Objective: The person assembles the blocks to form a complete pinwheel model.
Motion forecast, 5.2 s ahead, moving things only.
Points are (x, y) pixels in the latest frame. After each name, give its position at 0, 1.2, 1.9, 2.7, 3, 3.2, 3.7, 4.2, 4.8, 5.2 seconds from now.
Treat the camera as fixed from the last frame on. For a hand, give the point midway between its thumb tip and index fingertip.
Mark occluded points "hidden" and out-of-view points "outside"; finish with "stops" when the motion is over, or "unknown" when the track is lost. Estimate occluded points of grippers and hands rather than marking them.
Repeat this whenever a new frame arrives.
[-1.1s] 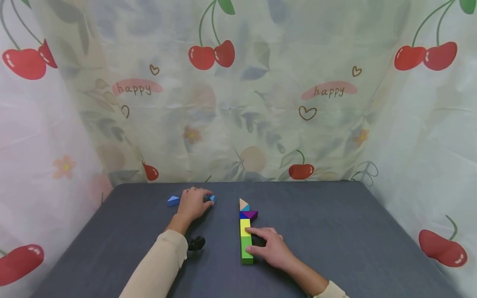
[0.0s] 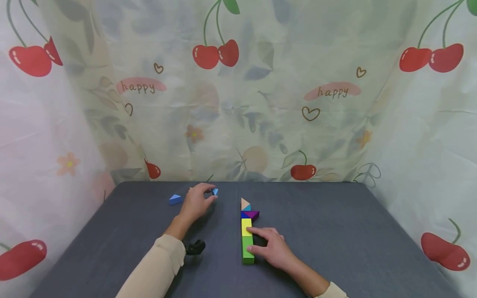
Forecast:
light blue triangular block: (215, 192) (231, 205) (232, 205) (235, 206) stops
left hand: (217, 190) (234, 203) stops

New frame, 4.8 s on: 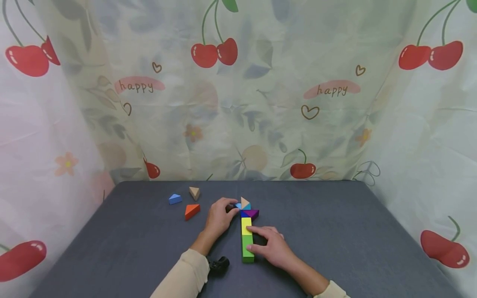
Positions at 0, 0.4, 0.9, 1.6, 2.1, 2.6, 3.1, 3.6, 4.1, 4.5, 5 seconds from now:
left hand: (239, 203) (236, 203) (230, 199) (216, 198) (206, 202) (199, 207) (195, 207) (194, 207) (194, 206) (194, 206) (198, 202)

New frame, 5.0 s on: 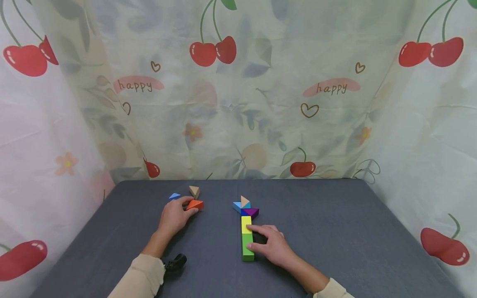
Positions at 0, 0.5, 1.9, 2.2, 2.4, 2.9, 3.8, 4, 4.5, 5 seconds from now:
orange triangular block: (195, 204) (201, 203) (219, 207) (222, 207) (225, 207) (228, 207) (232, 208) stops
left hand: (198, 201) (203, 199) (222, 203) (224, 203) (227, 203) (231, 203) (234, 204) stops

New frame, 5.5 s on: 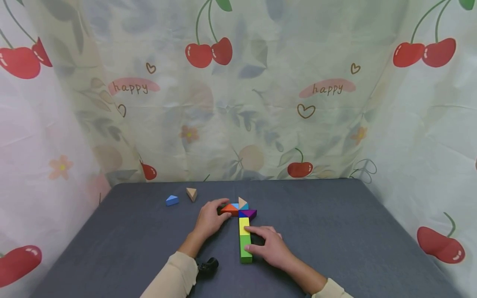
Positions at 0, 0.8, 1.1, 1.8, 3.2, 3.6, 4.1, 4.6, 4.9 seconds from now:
left hand: (231, 204) (228, 204) (228, 205) (221, 201) (185, 192) (181, 194) (178, 196) stops

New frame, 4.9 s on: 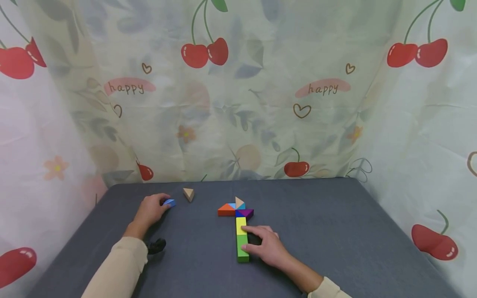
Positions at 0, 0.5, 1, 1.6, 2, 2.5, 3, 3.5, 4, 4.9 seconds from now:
blue triangular block: (170, 203) (179, 203) (190, 203) (203, 206) (213, 214) (222, 218) (227, 220) (227, 221) (228, 220) (230, 215)
left hand: (174, 199) (182, 200) (194, 200) (208, 205) (215, 212) (224, 216) (229, 219) (225, 220) (226, 219) (229, 217)

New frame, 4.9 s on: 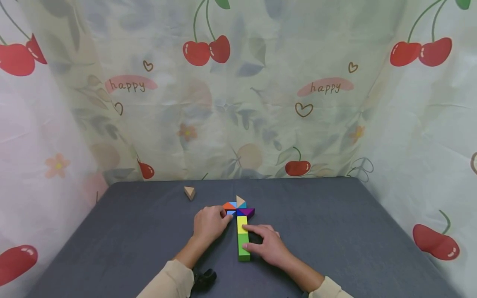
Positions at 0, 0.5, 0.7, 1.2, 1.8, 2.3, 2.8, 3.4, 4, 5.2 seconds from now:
left hand: (230, 216) (230, 215) (231, 215) (230, 215) (227, 210) (214, 200) (203, 193) (199, 194) (195, 196) (191, 195)

